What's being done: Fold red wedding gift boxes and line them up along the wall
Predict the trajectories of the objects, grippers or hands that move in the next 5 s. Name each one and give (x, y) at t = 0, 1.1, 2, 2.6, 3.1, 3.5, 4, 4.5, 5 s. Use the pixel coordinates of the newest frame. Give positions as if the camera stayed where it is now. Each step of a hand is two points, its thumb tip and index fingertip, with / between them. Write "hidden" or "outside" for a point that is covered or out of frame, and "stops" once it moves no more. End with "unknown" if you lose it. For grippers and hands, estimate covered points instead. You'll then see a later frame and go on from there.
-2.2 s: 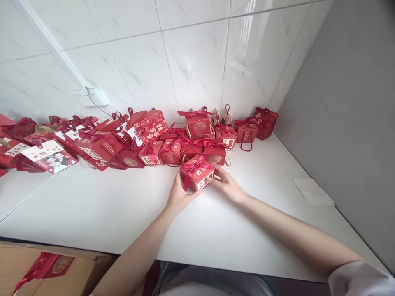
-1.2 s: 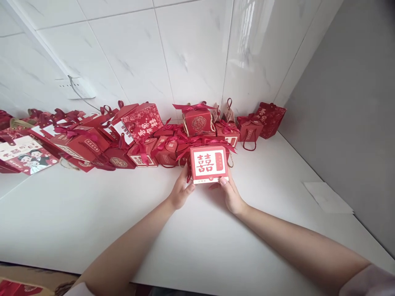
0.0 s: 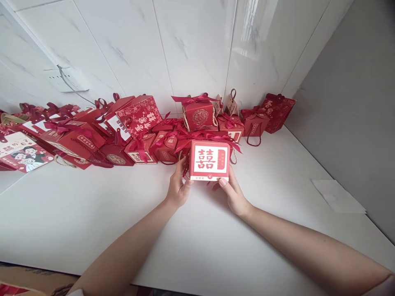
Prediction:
red gift box with white double-happiness label, bow and red cord handles: (209, 160) (210, 159) (202, 164) (199, 166) (197, 171) (198, 163) (194, 164) (196, 168) (194, 174)
left hand: (191, 178)/(189, 156) (198, 177)/(190, 158) (188, 171)/(191, 156) (179, 168)/(197, 163) (190, 171)/(199, 166) (180, 167)/(198, 161) (173, 166)/(203, 168) (187, 183)/(215, 187) (186, 197)/(194, 187)
right hand: (219, 178)/(216, 162) (219, 179)/(216, 164) (216, 183)/(229, 155) (210, 186)/(214, 157) (216, 191)/(216, 164) (215, 184)/(218, 160) (209, 196)/(213, 171) (214, 195)/(222, 163) (234, 168)/(217, 169)

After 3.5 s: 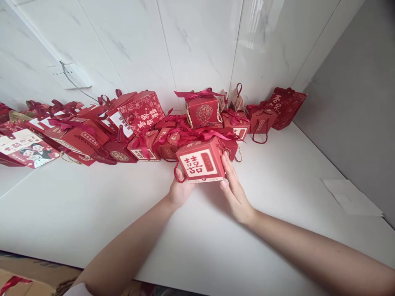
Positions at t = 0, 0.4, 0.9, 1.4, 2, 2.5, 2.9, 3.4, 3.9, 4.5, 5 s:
red gift box with white double-happiness label, bow and red cord handles: (201, 160) (197, 161) (199, 165) (197, 171) (198, 179) (200, 178) (199, 182) (200, 183) (203, 182) stops
left hand: (182, 165)/(201, 158) (175, 163)/(206, 166) (190, 181)/(219, 185) (189, 195)/(197, 185) (172, 158)/(173, 158) (183, 193)/(191, 164) (175, 157)/(180, 156) (181, 175)/(174, 182) (184, 180)/(180, 186) (187, 187)/(178, 192) (186, 189)/(181, 192)
right hand: (219, 182)/(223, 157) (212, 195)/(217, 169) (218, 194)/(226, 160) (239, 166)/(221, 167) (229, 166)/(221, 185) (217, 177)/(218, 162) (226, 170)/(223, 169) (223, 188)/(223, 175) (219, 200)/(219, 177) (222, 187)/(221, 178) (225, 176)/(224, 184)

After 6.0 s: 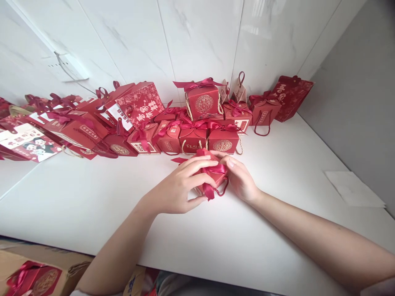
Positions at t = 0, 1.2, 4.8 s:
left hand: (206, 194)/(214, 189) (180, 171)/(176, 180) unknown
right hand: (226, 160)/(221, 174) (232, 166)/(225, 156) (227, 130)/(226, 123)

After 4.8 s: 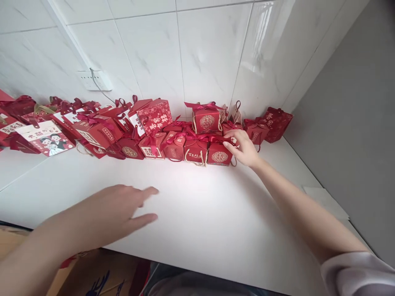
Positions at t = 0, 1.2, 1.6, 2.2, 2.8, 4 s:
red gift box with round gold emblem, ribbon and gold cord handles: (220, 151) (216, 179) (207, 170) (196, 173) (198, 177) (198, 177)
right hand: (225, 144)/(224, 138) (236, 172)/(235, 172) (224, 182)/(218, 174) (218, 177)/(214, 171) (218, 181)/(225, 188) (215, 183)/(221, 189)

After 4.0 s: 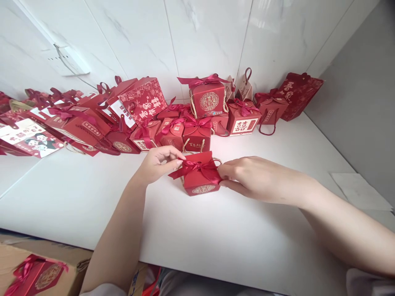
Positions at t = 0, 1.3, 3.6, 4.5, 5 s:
red gift box with round gold emblem, ribbon and gold cord handles: (201, 173) (206, 181) (213, 184) (214, 184) (209, 181)
left hand: (182, 161)/(183, 161) (192, 166)/(184, 172) (176, 175)/(177, 170) (197, 169)/(192, 178) (193, 169)/(187, 177)
right hand: (223, 181)/(231, 188) (233, 184)/(242, 192) unknown

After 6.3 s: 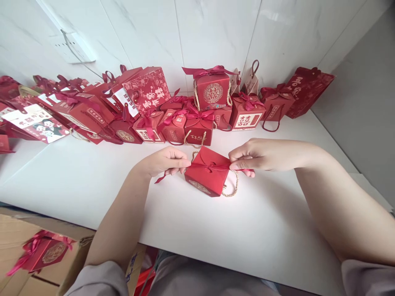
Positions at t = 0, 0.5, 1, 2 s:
red gift box with round gold emblem, ribbon and gold cord handles: (208, 172) (210, 179) (211, 175) (201, 177)
left hand: (192, 163)/(181, 173) (188, 169)/(182, 177) (176, 159)/(185, 168) (188, 166)/(191, 173)
right hand: (231, 170)/(248, 174) (237, 180)/(242, 185) (233, 148)/(231, 160) (211, 163)/(218, 174)

